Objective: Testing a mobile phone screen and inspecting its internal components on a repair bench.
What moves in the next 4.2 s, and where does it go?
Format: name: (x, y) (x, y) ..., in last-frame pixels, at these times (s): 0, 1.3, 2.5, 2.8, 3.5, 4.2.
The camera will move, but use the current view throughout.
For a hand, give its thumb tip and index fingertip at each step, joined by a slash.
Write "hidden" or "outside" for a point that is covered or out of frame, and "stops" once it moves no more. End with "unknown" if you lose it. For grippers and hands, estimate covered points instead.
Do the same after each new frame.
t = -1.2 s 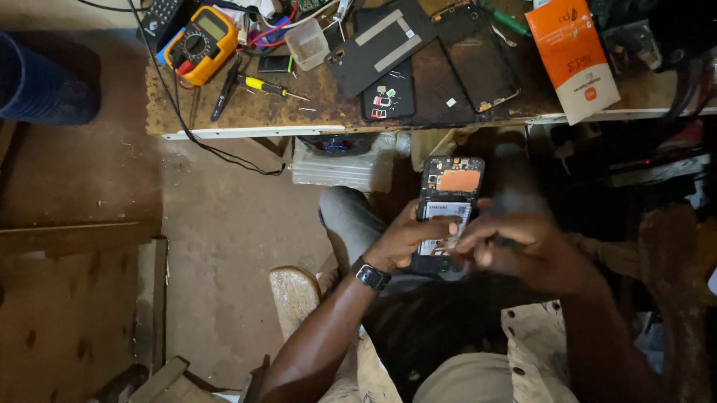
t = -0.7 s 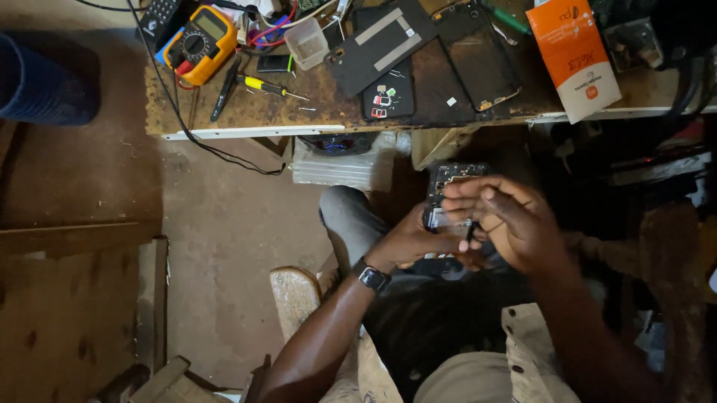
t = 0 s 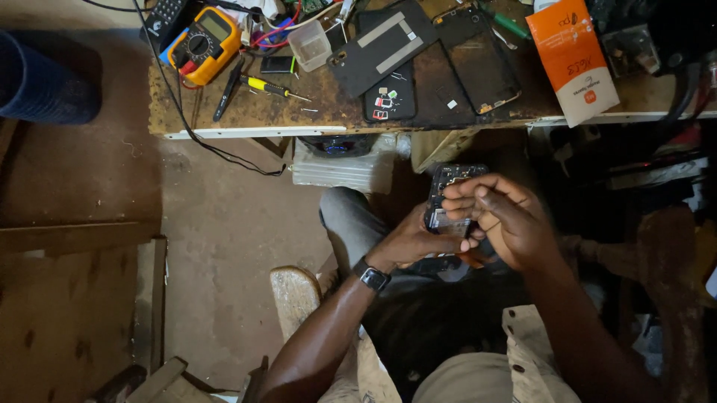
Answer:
opened smartphone with exposed battery and orange flex cables: (454, 218) (447, 216) (430, 201) (430, 201) (428, 199) (448, 229)
left hand: (470, 249)/(476, 211) (462, 248)/(476, 222) (453, 220)/(462, 190) (447, 213)/(456, 182) (445, 223)/(461, 183) (463, 251)/(480, 212)
right hand: (481, 189)/(463, 188) (482, 204)/(477, 184) (480, 223)/(470, 224) (471, 228)/(450, 219) (457, 220)/(440, 203) unknown

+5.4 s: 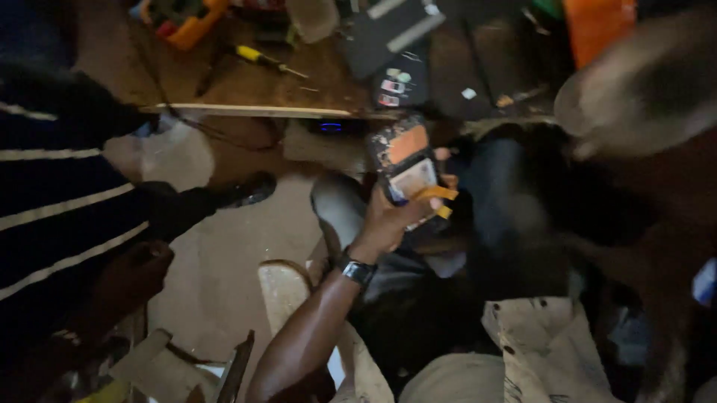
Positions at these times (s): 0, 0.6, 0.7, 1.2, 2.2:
clear plastic bottle: (639, 90) (553, 157) (563, 148) (561, 129) (553, 122)
left hand: (441, 204)/(437, 155) (432, 208)/(420, 155) (434, 208)/(421, 156) (435, 206)/(418, 152) (434, 204)/(415, 147)
right hand: (551, 157)/(557, 144) (534, 175)/(524, 162) (543, 169)/(525, 156) (521, 156)/(510, 148) (517, 148)/(504, 142)

